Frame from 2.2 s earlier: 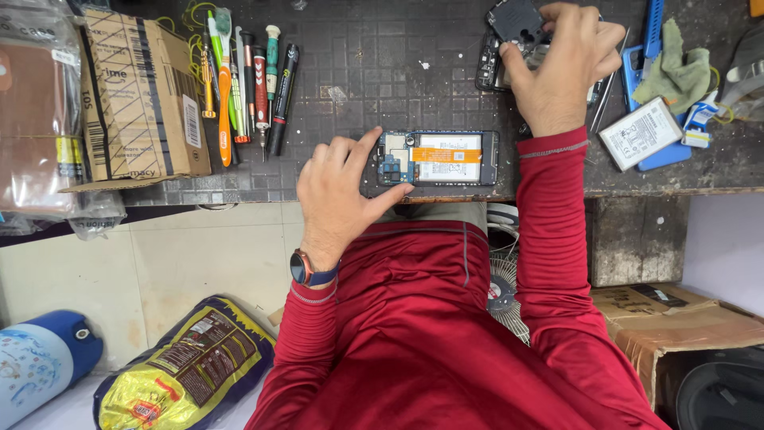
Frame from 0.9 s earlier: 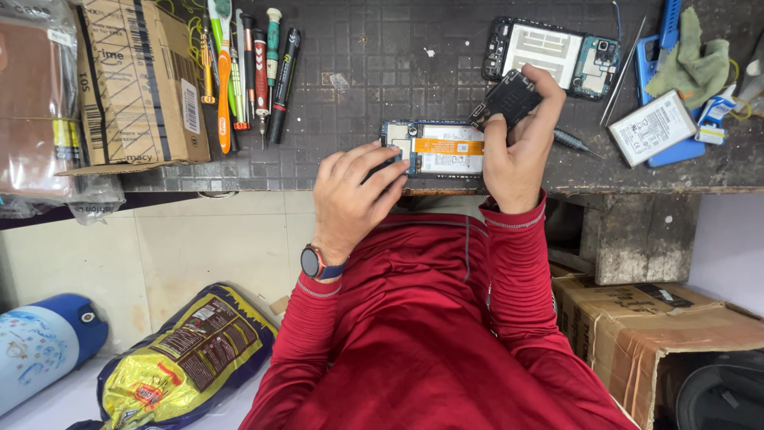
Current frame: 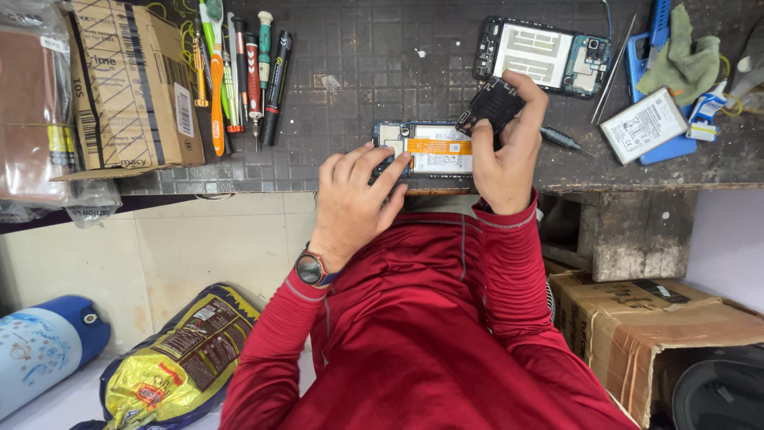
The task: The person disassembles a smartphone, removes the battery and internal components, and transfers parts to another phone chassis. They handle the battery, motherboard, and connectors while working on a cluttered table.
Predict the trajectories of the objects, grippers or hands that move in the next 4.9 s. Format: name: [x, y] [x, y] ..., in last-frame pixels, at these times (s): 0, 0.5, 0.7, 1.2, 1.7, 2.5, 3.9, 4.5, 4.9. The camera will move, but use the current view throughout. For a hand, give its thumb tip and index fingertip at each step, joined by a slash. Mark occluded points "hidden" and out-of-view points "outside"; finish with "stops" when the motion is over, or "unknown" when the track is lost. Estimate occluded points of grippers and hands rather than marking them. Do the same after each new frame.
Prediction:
opened phone with orange flex cable: [432, 149] [432, 149] [432, 149] [432, 149] [432, 149] [432, 149] [339, 99] [446, 231] [441, 181]
black plastic motherboard cover: [491, 106] [491, 106] [492, 106] [490, 107] [493, 107] [482, 107] [444, 107] [453, 107] [453, 107]
left hand: [402, 187]/[406, 155] [406, 198]/[408, 154] [404, 199]/[407, 154] [407, 197]/[409, 156] [403, 193]/[401, 154] [398, 196]/[390, 152] [321, 111]/[334, 95] [419, 214]/[441, 165] [400, 173]/[424, 158]
right hand: [489, 126]/[511, 80] [487, 121]/[511, 80] [489, 121]/[512, 79] [486, 122]/[508, 80] [490, 123]/[513, 81] [434, 182]/[450, 114] [437, 99]/[455, 84] [442, 176]/[474, 149] [491, 202]/[512, 146]

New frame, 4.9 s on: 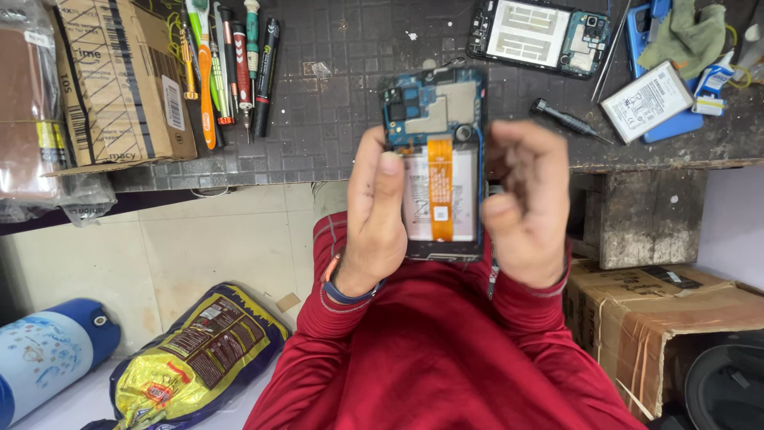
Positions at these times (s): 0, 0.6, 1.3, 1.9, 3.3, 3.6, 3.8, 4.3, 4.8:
opened phone with orange flex cable: [434, 165] [442, 163] [442, 145] [446, 206] [448, 215] [445, 214] [446, 204] [436, 178] [436, 173]
left hand: [393, 159]/[418, 143] [420, 162]/[417, 137] [414, 179]/[404, 130] [430, 258]/[408, 120] [429, 277]/[409, 139] [429, 280]/[414, 127] [418, 259]/[414, 117] [422, 182]/[416, 169] [416, 173]/[410, 161]
right hand: [488, 185]/[508, 127] [473, 186]/[457, 167] [447, 205]/[445, 146] [466, 257]/[445, 205] [475, 264]/[465, 208] [460, 253]/[446, 221] [462, 239]/[445, 207] [451, 212]/[467, 152] [442, 206]/[466, 128]

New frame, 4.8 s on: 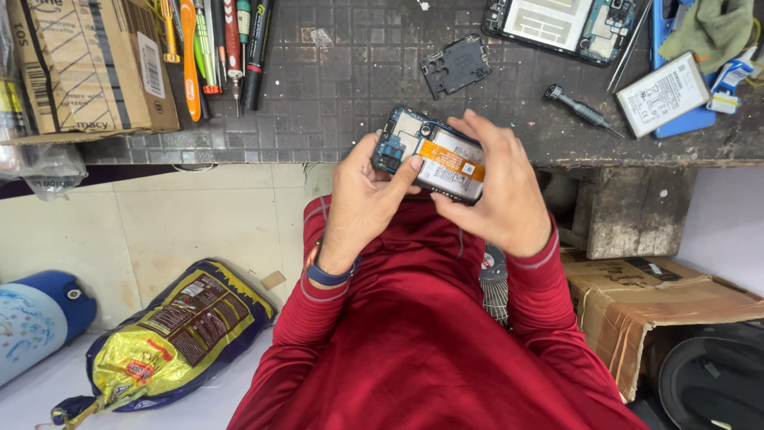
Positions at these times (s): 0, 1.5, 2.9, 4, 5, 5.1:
opened phone with orange flex cable: [437, 158] [442, 112] [448, 111] stops
left hand: [416, 157]/[410, 144] [400, 157]/[400, 124] [435, 159]/[418, 118] [430, 156]/[415, 116] stops
right hand: [441, 193]/[473, 112] [451, 160]/[455, 75] [524, 90]/[542, 73] [619, 85]/[669, 33] [648, 19]/[640, 19] [653, 18]/[643, 19]

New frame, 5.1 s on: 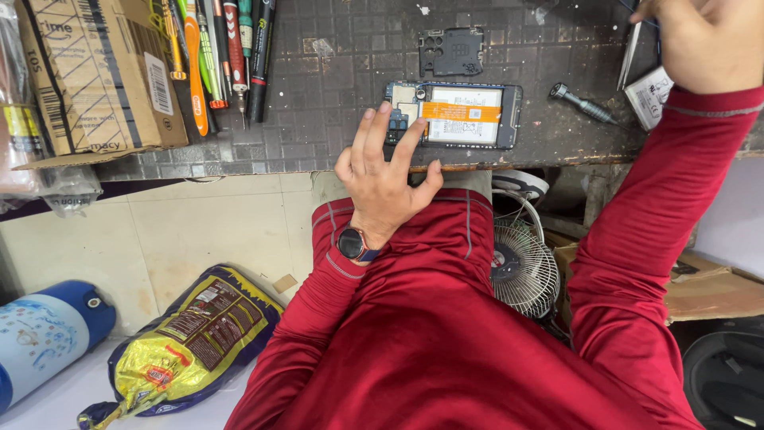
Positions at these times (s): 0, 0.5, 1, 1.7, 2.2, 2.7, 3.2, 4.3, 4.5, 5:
phone chassis with empty battery bay: hidden [593, 28] [477, 178] [413, 183] [393, 177] [376, 187] [371, 188] [406, 175] stops
dark grey precision screwdriver: [586, 104] [586, 104] [614, 78] [666, 29] [674, 27] [663, 41] stops
white phone battery: [648, 98] [648, 98] [648, 98] [715, 97] [723, 95] [719, 100] [717, 105] [701, 82] stops
left hand: [436, 156]/[418, 119] [433, 169]/[401, 132] [458, 199]/[462, 169] [430, 193]/[445, 151] [400, 174]/[424, 144] [379, 183]/[401, 152] [372, 183]/[396, 155] [350, 175]/[418, 137] [364, 180]/[420, 145] [379, 187]/[415, 148]
right hand: [661, 8]/[651, 9] [674, 29]/outside [544, 157]/[544, 86] [645, 31]/[676, 11] [649, 17]/[694, 2] [635, 45]/[684, 18] [627, 53]/[683, 24] [455, 165]/[469, 161] [427, 169]/[434, 157] [423, 179]/[424, 163]

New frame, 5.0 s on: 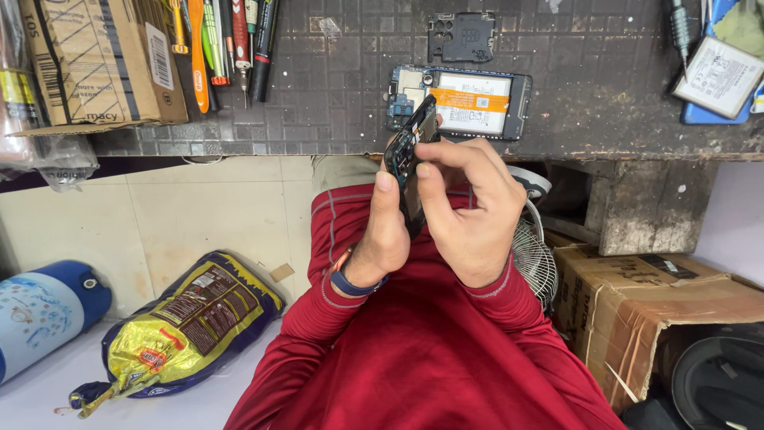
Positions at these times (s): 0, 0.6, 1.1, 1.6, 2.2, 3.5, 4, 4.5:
phone chassis with empty battery bay: [413, 165] [416, 165] [410, 165] [386, 174] [408, 181] [430, 181] [424, 178] [413, 162]
tiny black camera module: hidden hidden hidden [568, 63] [549, 71] stops
left hand: [381, 175]/[419, 138] [383, 174]/[423, 130] [374, 165]/[423, 136] [327, 161]/[406, 125] [357, 172]/[429, 141] [398, 198]/[444, 153] [392, 194]/[439, 151] [383, 175]/[426, 147]
right hand: [425, 167]/[427, 150] [424, 159]/[431, 152] [427, 153]/[432, 150] [581, 63]/[587, 60] [503, 129]/[507, 126] [445, 166]/[454, 161] [442, 165]/[450, 158] [424, 155]/[434, 144]

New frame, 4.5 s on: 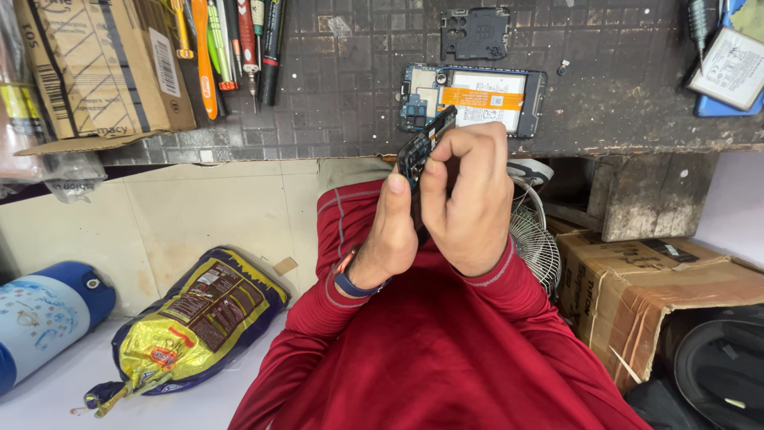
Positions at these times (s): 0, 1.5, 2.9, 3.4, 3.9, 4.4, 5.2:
phone chassis with empty battery bay: [424, 161] [438, 159] [462, 154] [450, 140] [453, 148] [447, 180] [450, 183]
left hand: [395, 176]/[436, 145] [388, 101]/[476, 113] [439, 145]/[474, 115] [426, 151]/[454, 113] [434, 165]/[460, 125] [405, 143]/[474, 134] [406, 140]/[478, 140]
right hand: [436, 155]/[447, 145] [572, 86]/[579, 79] [485, 121]/[501, 109] [466, 123]/[480, 115] [470, 137]/[486, 129] [576, 82]/[582, 84] [464, 176]/[488, 125]

